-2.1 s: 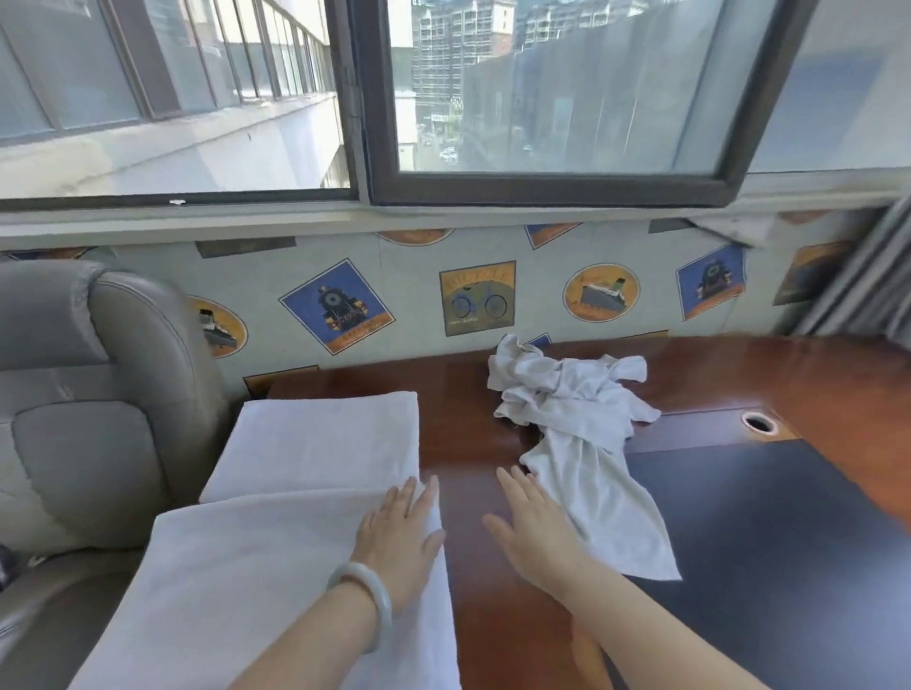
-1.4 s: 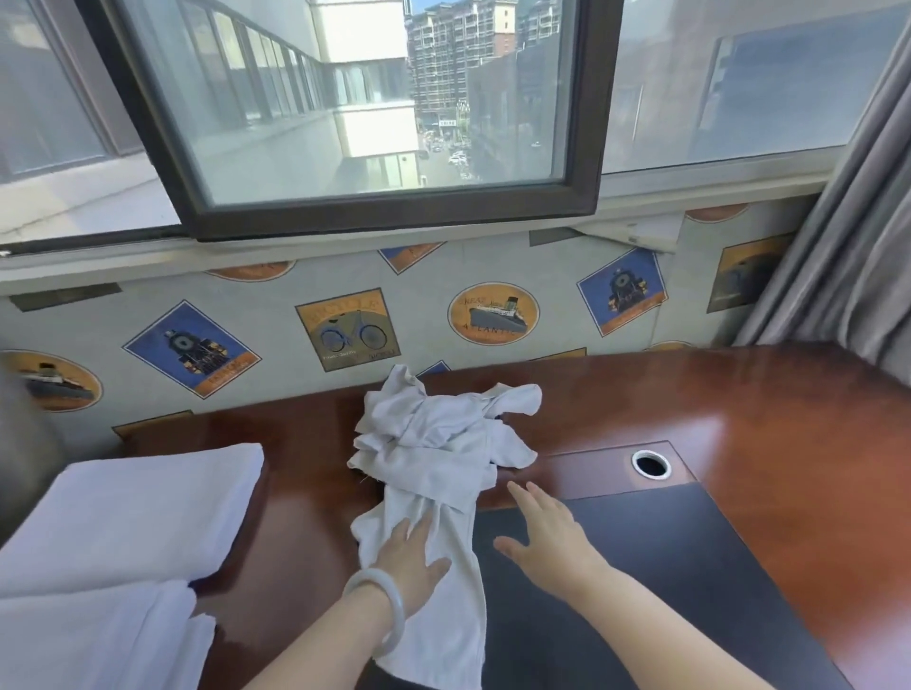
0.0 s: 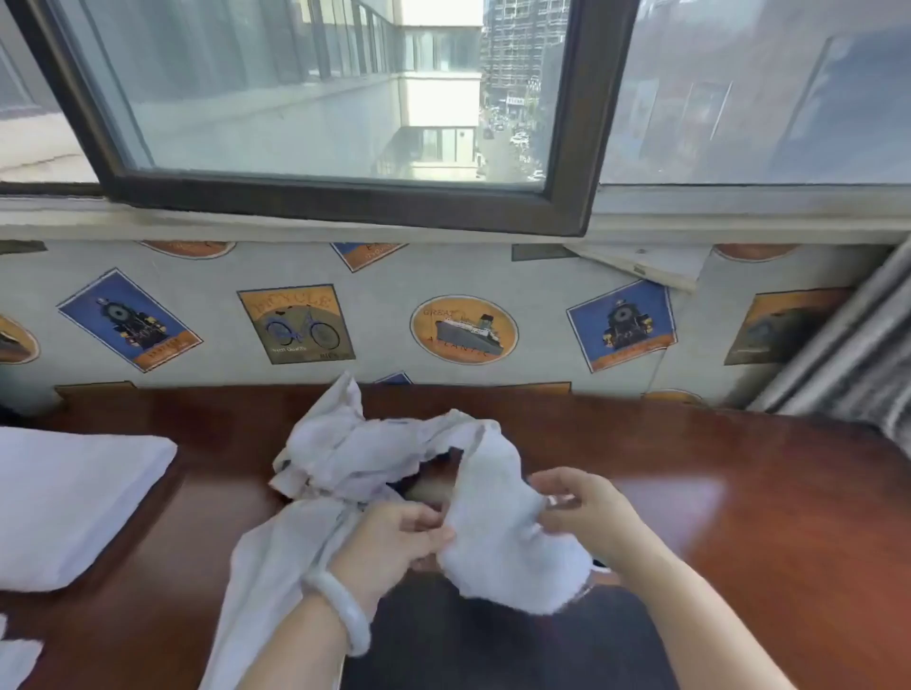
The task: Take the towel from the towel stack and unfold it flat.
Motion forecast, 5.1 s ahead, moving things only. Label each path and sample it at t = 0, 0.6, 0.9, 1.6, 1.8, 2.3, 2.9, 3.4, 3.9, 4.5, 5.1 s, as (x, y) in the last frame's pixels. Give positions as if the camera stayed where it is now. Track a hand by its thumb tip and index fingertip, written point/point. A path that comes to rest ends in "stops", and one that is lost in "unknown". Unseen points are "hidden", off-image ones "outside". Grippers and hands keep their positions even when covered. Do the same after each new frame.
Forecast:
white towel with frayed edges: (505, 534) (529, 611) (532, 637) (534, 658) (518, 665) (548, 557) (550, 581) (547, 656) (555, 656) (575, 618) (538, 541)
left hand: (453, 537)/(453, 543) outside (524, 583)/(524, 595) (530, 620)/(541, 585) (525, 609)/(534, 573) (473, 463)/(485, 458) (499, 539)/(504, 542) (575, 592)/(576, 600) (575, 568)/(588, 587) (539, 650)/(536, 656) (369, 507)/(369, 523)
right hand: (543, 527)/(526, 495) (552, 654)/(537, 684) (520, 619)/(524, 582) (520, 628)/(530, 629) (531, 615)/(536, 656) (691, 454)/(667, 483) (649, 498)/(656, 539) (575, 600)/(579, 623) (572, 595)/(601, 618) (730, 534)/(699, 512) (776, 481)/(777, 494)

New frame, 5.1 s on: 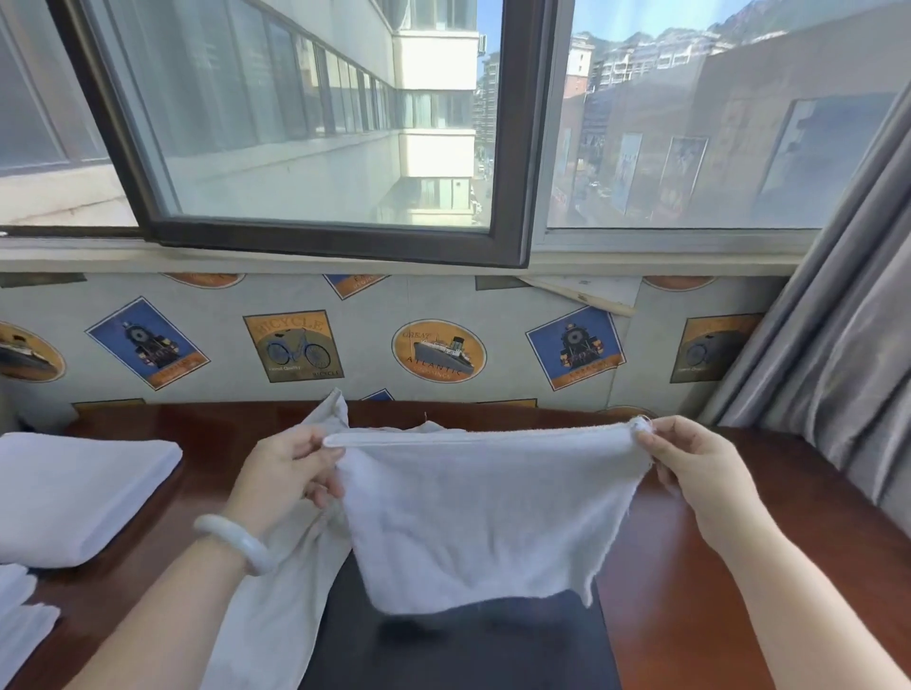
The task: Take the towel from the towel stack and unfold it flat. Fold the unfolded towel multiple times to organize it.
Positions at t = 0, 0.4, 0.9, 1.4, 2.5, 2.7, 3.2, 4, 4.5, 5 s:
white towel with frayed edges: (484, 512) (466, 449) (487, 588) (487, 650) outside outside outside outside outside (501, 667)
left hand: (338, 455)/(338, 466) (353, 376)/(353, 367) outside outside outside/(434, 642) (442, 683)/(436, 633) (456, 636)/(456, 597) (430, 578)/(417, 553) (413, 609)/(389, 583) (421, 667)/(403, 618)
right hand: (635, 434)/(637, 444) (612, 369)/(609, 374) (632, 688)/(638, 679) outside (492, 687)/(498, 634) (477, 679)/(484, 629) (468, 626)/(472, 589) (551, 588)/(567, 566) (438, 588)/(436, 565) (389, 554)/(406, 553)

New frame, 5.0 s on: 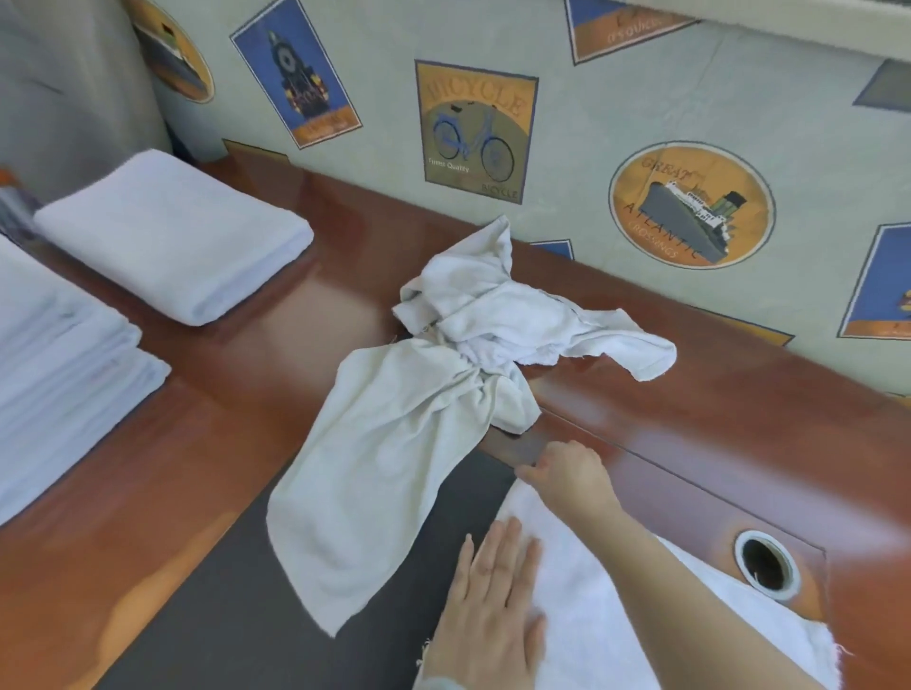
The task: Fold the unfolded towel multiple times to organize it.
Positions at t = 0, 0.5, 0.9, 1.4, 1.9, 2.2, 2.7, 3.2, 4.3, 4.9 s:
white towel with frayed edges: (598, 626) (614, 635) (621, 644) outside outside outside outside outside outside outside
left hand: (529, 634)/(519, 556) (536, 625)/(520, 542) (532, 619)/(520, 543) outside outside outside outside/(511, 667) outside/(402, 671) outside (498, 580)/(479, 610)
right hand: (524, 471)/(549, 484) (518, 460)/(526, 465) (505, 486)/(513, 465) (471, 587)/(499, 528) (431, 630)/(465, 556) (436, 637)/(473, 557) outside outside outside outside

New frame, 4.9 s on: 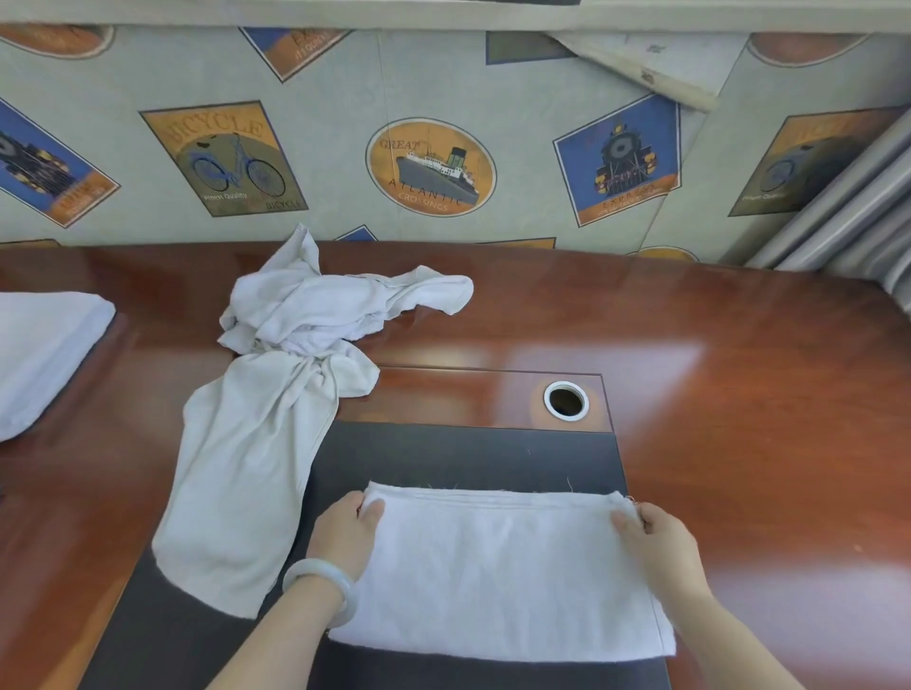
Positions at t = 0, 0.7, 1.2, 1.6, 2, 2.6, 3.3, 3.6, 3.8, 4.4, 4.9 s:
left hand: (373, 505)/(360, 531) (413, 518)/(419, 494) (444, 561)/(430, 510) (423, 539)/(406, 504) (407, 567)/(401, 517) (350, 618)/(354, 612) (324, 603)/(329, 587) (429, 565)/(431, 531) (429, 552)/(421, 513) (424, 557)/(411, 503) (363, 569)/(335, 552)
right hand: (625, 520)/(647, 544) (580, 503)/(589, 481) (571, 539)/(587, 498) (578, 534)/(593, 504) (594, 558)/(609, 517) (384, 555)/(377, 511) (371, 563)/(363, 511) (465, 545)/(465, 505) (560, 537)/(572, 504) (592, 555)/(604, 501) (643, 583)/(645, 573)

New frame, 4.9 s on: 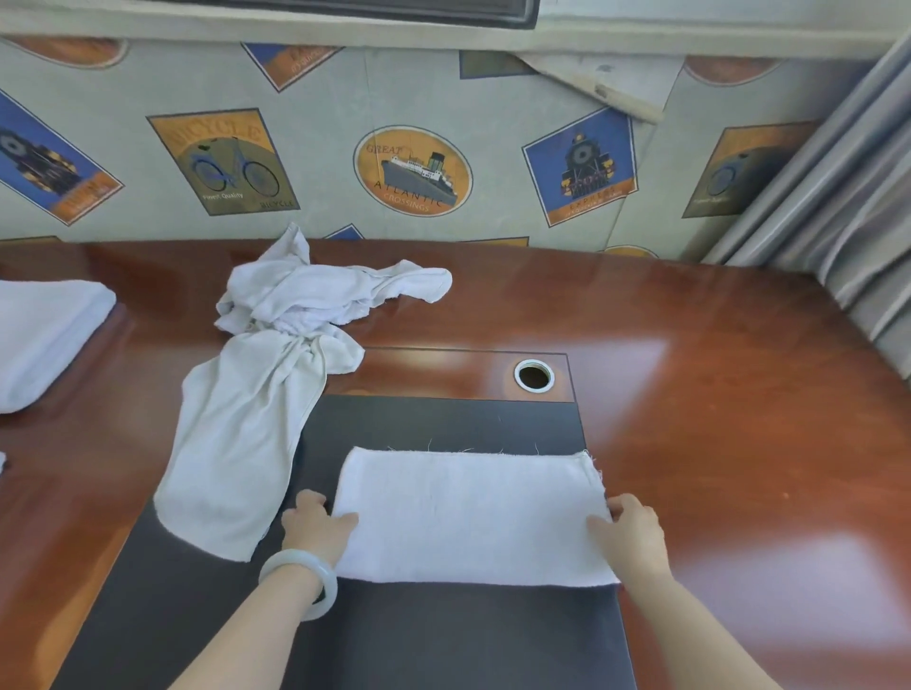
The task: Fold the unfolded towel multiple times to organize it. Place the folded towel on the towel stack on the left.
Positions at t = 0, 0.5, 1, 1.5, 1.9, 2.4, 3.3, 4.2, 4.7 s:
white towel with frayed edges: (473, 516) (456, 508) (168, 538) outside outside outside outside outside outside
left hand: (347, 518)/(322, 506) (331, 490)/(341, 488) outside outside outside outside outside outside outside
right hand: (598, 525)/(601, 518) (559, 474)/(558, 474) (272, 443)/(273, 439) outside outside outside outside outside outside

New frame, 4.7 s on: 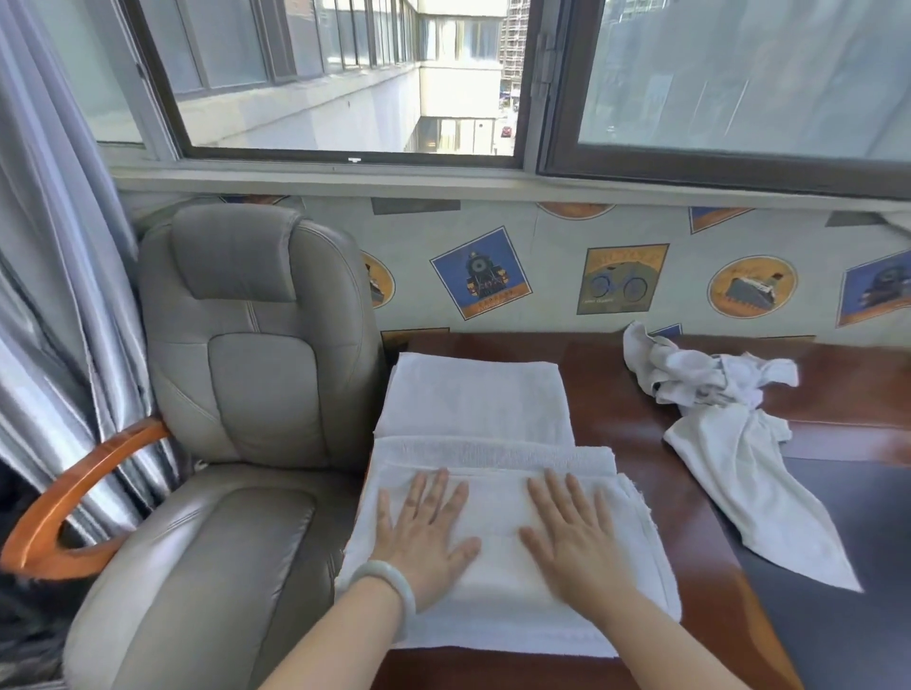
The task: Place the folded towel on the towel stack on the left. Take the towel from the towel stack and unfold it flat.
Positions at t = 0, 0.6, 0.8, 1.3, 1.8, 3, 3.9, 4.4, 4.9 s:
long off-white towel: (752, 484) (752, 484) (752, 484) (752, 484) (785, 475) outside outside outside outside
left hand: (478, 534)/(462, 480) (549, 495)/(522, 492) (705, 490)/(672, 440) (785, 555)/(771, 514) (821, 528)/(793, 494) outside/(891, 520) outside outside outside/(909, 476)
right hand: (524, 529)/(536, 485) (644, 495)/(651, 461) (734, 490)/(741, 453) (831, 522)/(804, 489) (893, 501)/(871, 489) outside outside outside outside

